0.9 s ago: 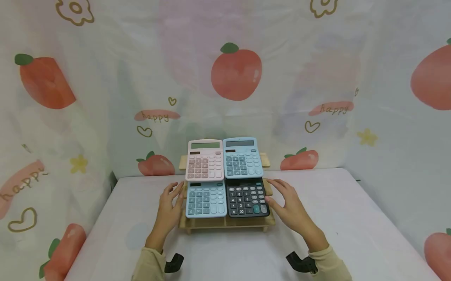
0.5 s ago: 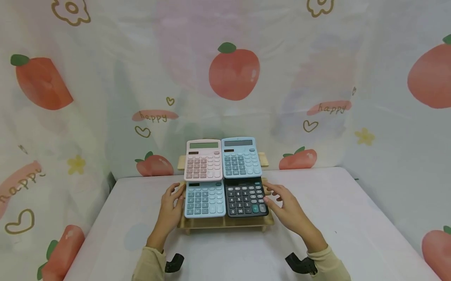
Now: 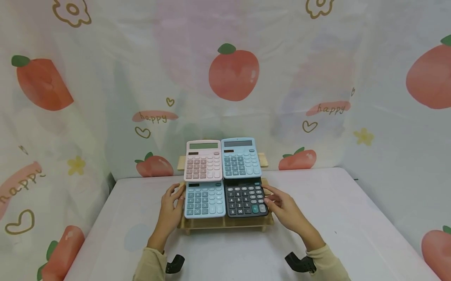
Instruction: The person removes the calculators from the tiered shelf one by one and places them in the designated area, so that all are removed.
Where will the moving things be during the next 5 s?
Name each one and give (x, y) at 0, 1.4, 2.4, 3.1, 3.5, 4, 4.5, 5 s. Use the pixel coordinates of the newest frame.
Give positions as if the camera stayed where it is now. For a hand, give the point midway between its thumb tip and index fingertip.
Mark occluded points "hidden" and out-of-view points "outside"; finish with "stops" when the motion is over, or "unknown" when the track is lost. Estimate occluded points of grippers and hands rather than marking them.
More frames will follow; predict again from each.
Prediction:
black calculator: (245, 197) (253, 199) (287, 192) (297, 185) (292, 187) (288, 192) stops
right hand: (270, 192) (278, 193) (310, 186) (322, 181) (317, 185) (313, 191) stops

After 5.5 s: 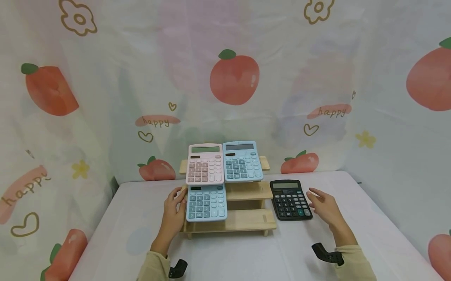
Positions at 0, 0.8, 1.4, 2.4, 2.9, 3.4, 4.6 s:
light blue calculator: (206, 202) (206, 202) (206, 202) (206, 202) (206, 202) (206, 202) (218, 209)
right hand: (316, 189) (301, 183) (273, 193) (237, 207) (230, 201) (230, 201) (242, 210)

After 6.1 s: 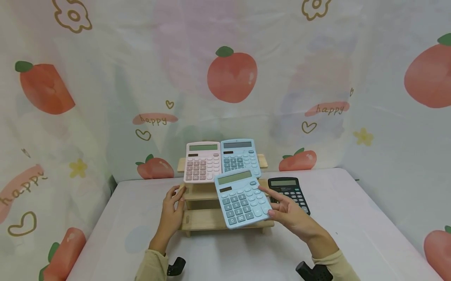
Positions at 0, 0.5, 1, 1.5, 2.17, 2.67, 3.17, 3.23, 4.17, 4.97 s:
light blue calculator: (244, 198) (257, 186) (272, 175) (280, 172) (291, 169) (299, 169) (307, 171) (308, 172) (321, 185) (322, 193)
right hand: (270, 199) (284, 190) (298, 181) (307, 177) (319, 175) (329, 174) (337, 176) (339, 177) (353, 189) (352, 197)

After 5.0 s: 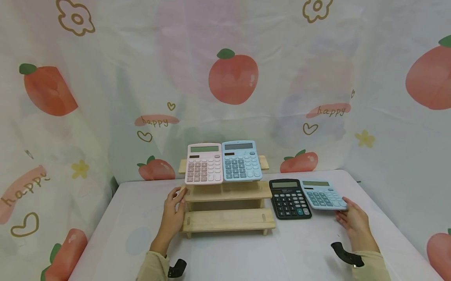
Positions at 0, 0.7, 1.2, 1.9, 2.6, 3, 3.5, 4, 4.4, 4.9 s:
right hand: (354, 198) (356, 198) (354, 197) (341, 185) (319, 182) (306, 182) (295, 182) (285, 180) (273, 174) (265, 169)

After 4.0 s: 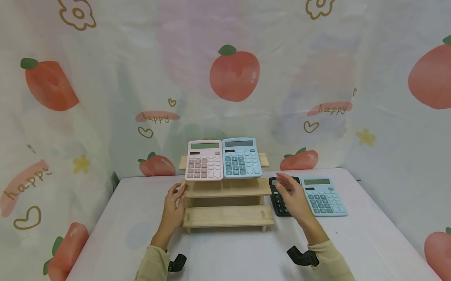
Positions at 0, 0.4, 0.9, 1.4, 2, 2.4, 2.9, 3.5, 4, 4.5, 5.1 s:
light blue calculator: (242, 158) (242, 158) (242, 158) (242, 158) (242, 158) (243, 158) (246, 159) (248, 167) (253, 175) (261, 185) (273, 195)
right hand: (284, 177) (273, 171) (265, 167) (265, 166) (264, 165) (266, 166) (269, 167) (273, 176) (278, 184) (287, 195) (300, 204)

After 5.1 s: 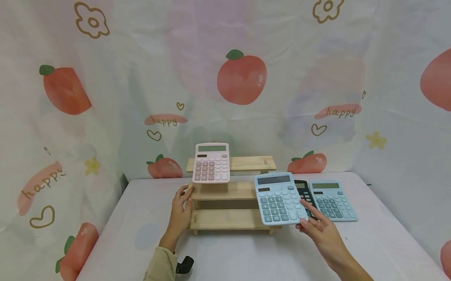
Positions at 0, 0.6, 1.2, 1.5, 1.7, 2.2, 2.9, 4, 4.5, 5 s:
light blue calculator: (280, 198) (291, 207) (303, 216) (309, 221) (313, 224) (314, 234) (314, 236) (314, 240) stops
right hand: (308, 208) (319, 216) (332, 228) (337, 231) (341, 235) (344, 246) (340, 242) (345, 244) (347, 243) (335, 231)

